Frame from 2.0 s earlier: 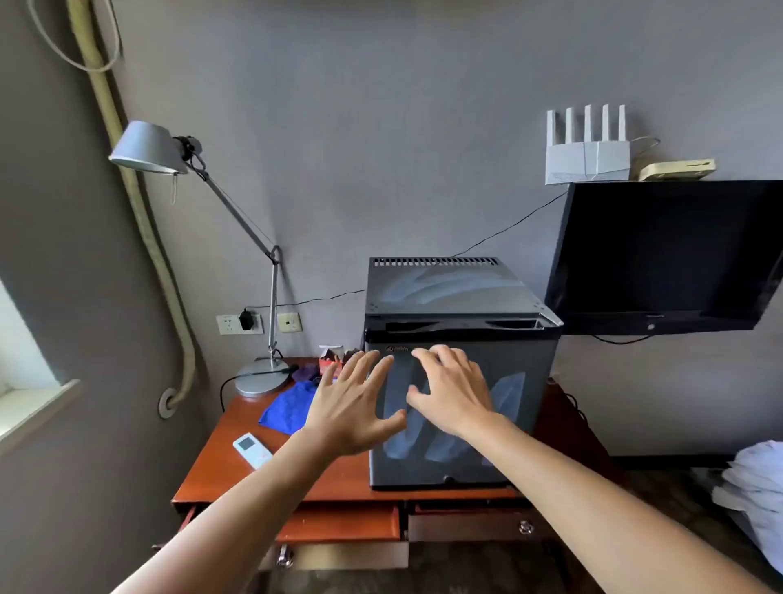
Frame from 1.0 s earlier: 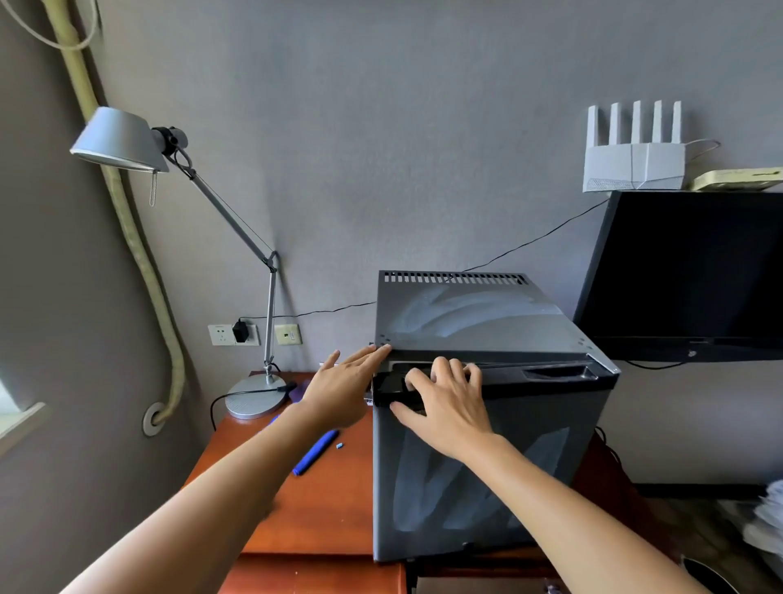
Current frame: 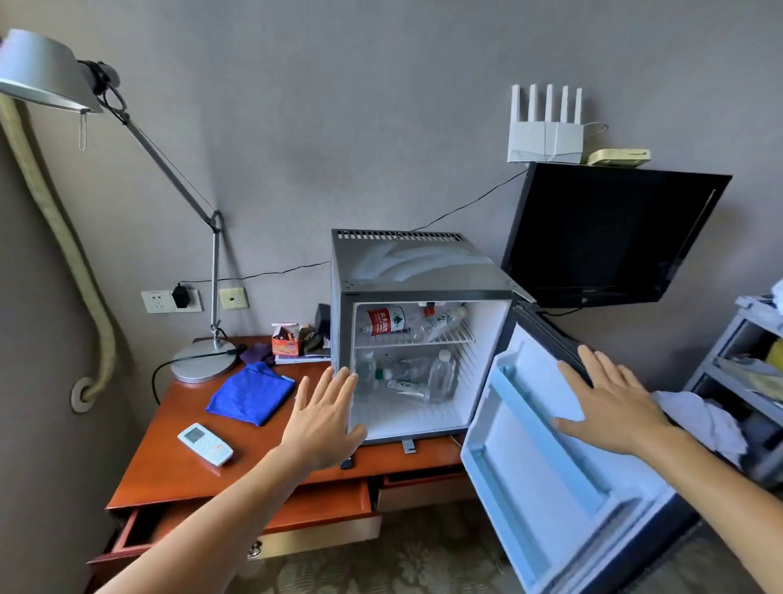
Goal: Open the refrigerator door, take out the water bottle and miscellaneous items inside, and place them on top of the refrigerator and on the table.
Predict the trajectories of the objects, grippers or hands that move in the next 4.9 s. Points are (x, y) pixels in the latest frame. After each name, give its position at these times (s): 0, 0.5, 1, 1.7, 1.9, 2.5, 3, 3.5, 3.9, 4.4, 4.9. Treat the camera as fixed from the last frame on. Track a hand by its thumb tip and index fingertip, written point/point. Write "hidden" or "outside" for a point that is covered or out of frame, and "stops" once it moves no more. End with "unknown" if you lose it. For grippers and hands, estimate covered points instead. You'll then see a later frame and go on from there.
mini fridge door: (575, 465) (574, 442) stops
clear bottle with white cap and pale label: (440, 323) (440, 323) (430, 325) (408, 370) (394, 351) (389, 221) (387, 230) stops
bottle with red cap and red label: (389, 320) (389, 320) (389, 320) (389, 320) (389, 320) (389, 320) (389, 320) (374, 325) (381, 329) (410, 350) (431, 287)
left hand: (363, 421)/(354, 369) (404, 405)/(395, 358) (414, 377)/(409, 348) (424, 387)/(417, 371) (413, 366)/(403, 350) (385, 264)/(359, 230) (376, 283)/(352, 250) (372, 302)/(349, 270) (372, 320)/(352, 287) (401, 351)/(393, 318) (438, 323)/(423, 285)
right hand: (552, 415)/(565, 356) (505, 376)/(518, 375) (420, 316)/(422, 333) (399, 397)/(399, 369) (403, 365)/(401, 329) (381, 215)/(398, 192) (409, 238)/(415, 234) (379, 314)/(380, 326) (389, 314)/(383, 314) (399, 355)/(402, 357) (428, 314)/(429, 292)

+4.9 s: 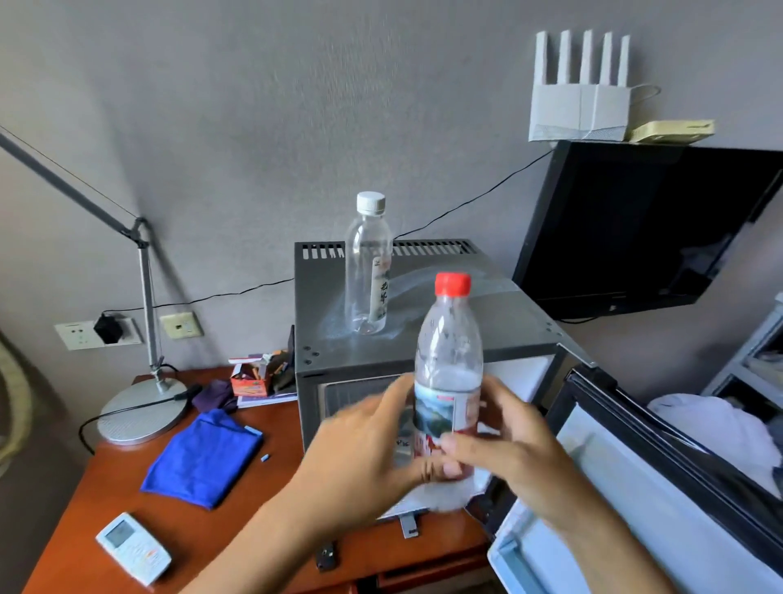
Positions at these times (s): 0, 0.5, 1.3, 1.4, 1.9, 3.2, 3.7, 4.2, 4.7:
bottle with red cap and red label: (448, 389) (434, 248) stops
small water bottle with white cap: (448, 428) (448, 428) (448, 428) (448, 428) (467, 414) (209, 564) (215, 535) (222, 530) (222, 530)
clear bottle with white cap and light blue label: (406, 448) (406, 448) (406, 448) (406, 448) (406, 448) (417, 484) (426, 477) (430, 477) (459, 512)
clear bottle with white cap and pale label: hidden hidden hidden hidden hidden (366, 484) (366, 484) (366, 484) (367, 464)
left hand: (463, 470)/(431, 372) (398, 415)/(373, 352) (408, 535)/(389, 488) (408, 530)/(388, 486) (395, 522)/(377, 479) (247, 573)/(223, 550) (243, 549)/(221, 532) (266, 579)/(248, 586) (387, 510)/(360, 468)
right hand: (444, 444)/(442, 386) (414, 286)/(442, 253) (442, 474)/(435, 460) (437, 455)/(445, 428) (440, 410)/(456, 407) (416, 533)/(428, 491) (425, 503)/(421, 464) (439, 499)/(426, 477) (466, 573)/(464, 499)

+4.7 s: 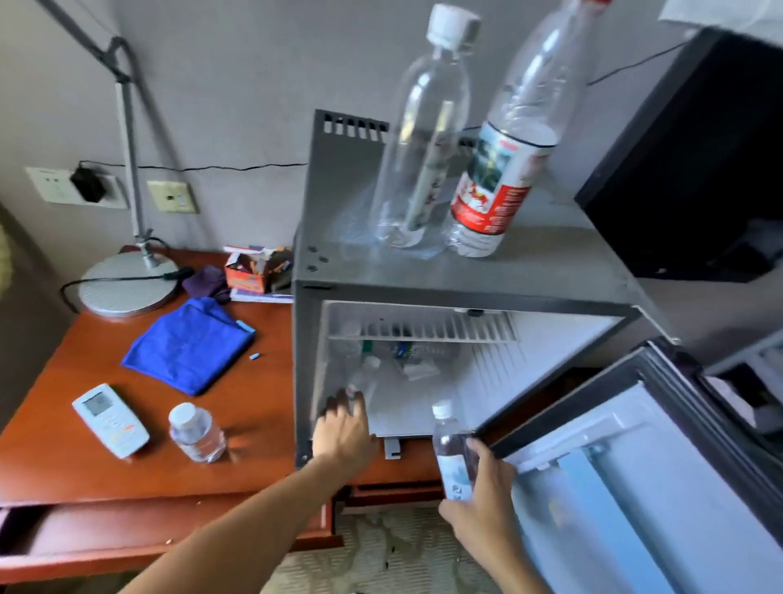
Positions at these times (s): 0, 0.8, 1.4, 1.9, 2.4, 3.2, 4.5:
clear bottle with white cap and light blue label: (453, 456) outside (669, 208) (650, 201) (656, 196) stops
clear bottle with white cap and pale label: (360, 383) (518, 380) (585, 149) (571, 163) (567, 174) (574, 178) (574, 178)
white tissue and paper strip: (420, 370) (420, 370) (420, 370) (420, 370) (420, 370) (420, 370) (409, 404)
left hand: (374, 434)/(352, 387) (558, 496)/(536, 373) (605, 207)/(574, 170) (585, 219)/(553, 185) (590, 268)/(540, 221) (385, 445)/(366, 387) (350, 482)/(348, 445)
right hand: (449, 514)/(461, 444) (733, 405)/outside (613, 232)/(696, 186) (597, 230)/(665, 192) (645, 239)/(752, 202) (403, 397)/(415, 375) (419, 414)/(418, 410)

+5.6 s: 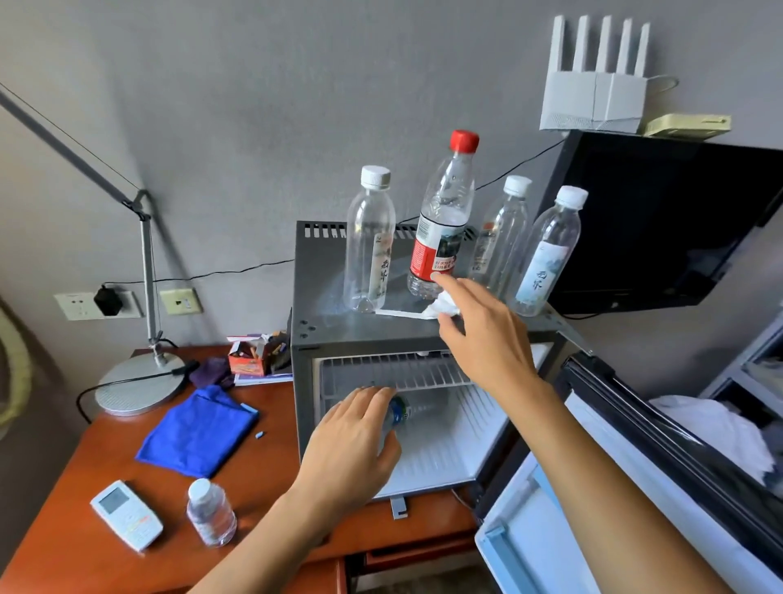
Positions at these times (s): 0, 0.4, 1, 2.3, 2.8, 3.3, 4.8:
small water bottle with white cap: hidden hidden (344, 417) (148, 559) (172, 520) stops
bottle with green cap and blue label: (406, 410) (406, 410) (406, 410) (406, 410) (406, 410) (406, 410) (396, 445)
left hand: (394, 431)/(392, 387) (386, 442)/(383, 399) (369, 474)/(359, 431) (172, 566)/(139, 534) (184, 528)/(156, 510) outside/(253, 584) (420, 469)/(385, 394)
right hand: (446, 316)/(438, 271) (452, 328)/(467, 303) (341, 406)/(351, 384) (285, 533)/(280, 522) (322, 546)/(322, 495) (381, 491)/(375, 457) (386, 432)/(394, 402)

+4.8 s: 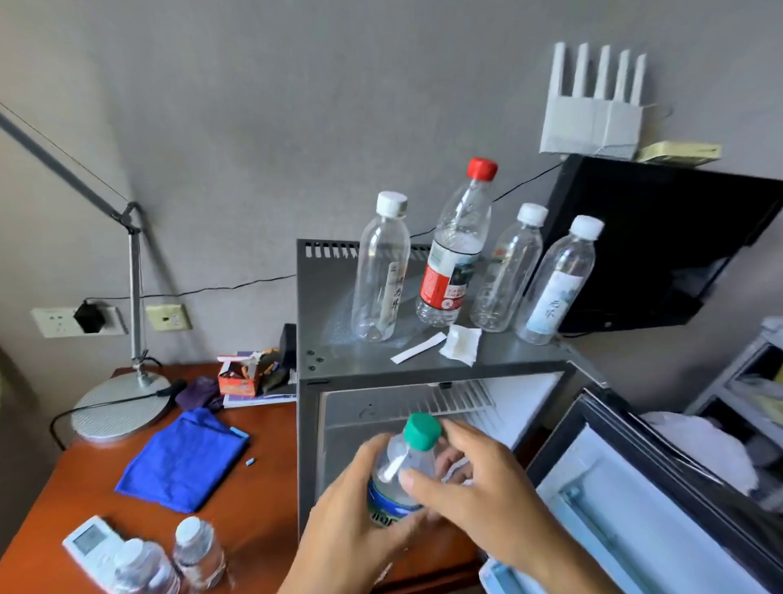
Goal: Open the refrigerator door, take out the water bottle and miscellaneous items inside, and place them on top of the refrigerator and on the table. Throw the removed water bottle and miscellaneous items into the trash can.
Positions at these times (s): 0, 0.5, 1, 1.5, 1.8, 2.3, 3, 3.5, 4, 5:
clear bottle with white cap and pale label: (382, 267) (377, 272) (470, 348) outside outside outside outside (675, 521) (616, 524) (610, 546)
bottle with green cap and blue label: (400, 478) (313, 412) (357, 501) outside outside outside outside (733, 489) (670, 449) (664, 462)
left hand: (440, 519)/(398, 432) (331, 415)/(305, 389) (368, 536)/(347, 483) unknown
right hand: (406, 480)/(410, 442) (353, 177)/(397, 157) (483, 303)/(523, 297) unknown

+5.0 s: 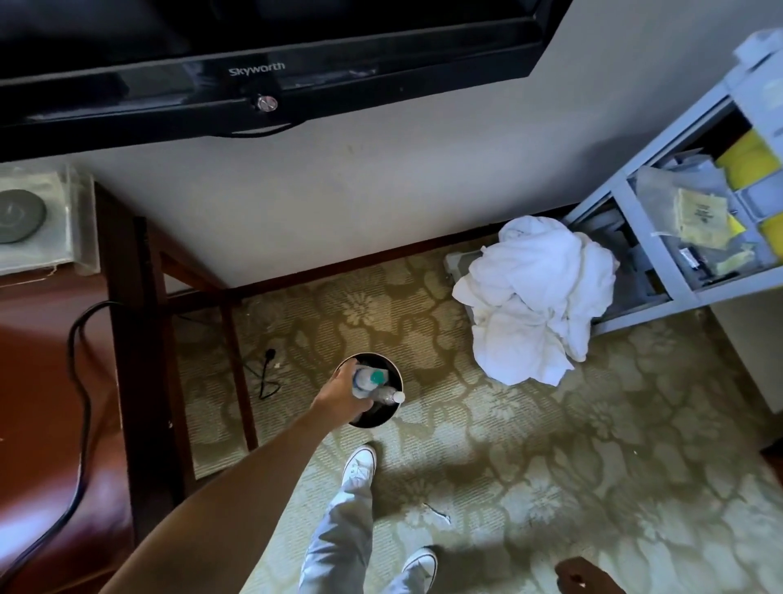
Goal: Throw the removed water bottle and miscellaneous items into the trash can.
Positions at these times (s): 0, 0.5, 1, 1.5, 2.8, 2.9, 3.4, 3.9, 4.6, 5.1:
clear bottle with white cap and light blue label: hidden hidden hidden hidden hidden hidden (368, 410) (390, 404) (377, 423) hidden
clear bottle with white cap and pale label: hidden hidden hidden hidden hidden hidden (264, 408) (344, 398) (360, 441) hidden
left hand: (371, 404)/(359, 363) (312, 512)/(294, 470) outside unknown
right hand: outside (497, 553)/(490, 564) outside unknown

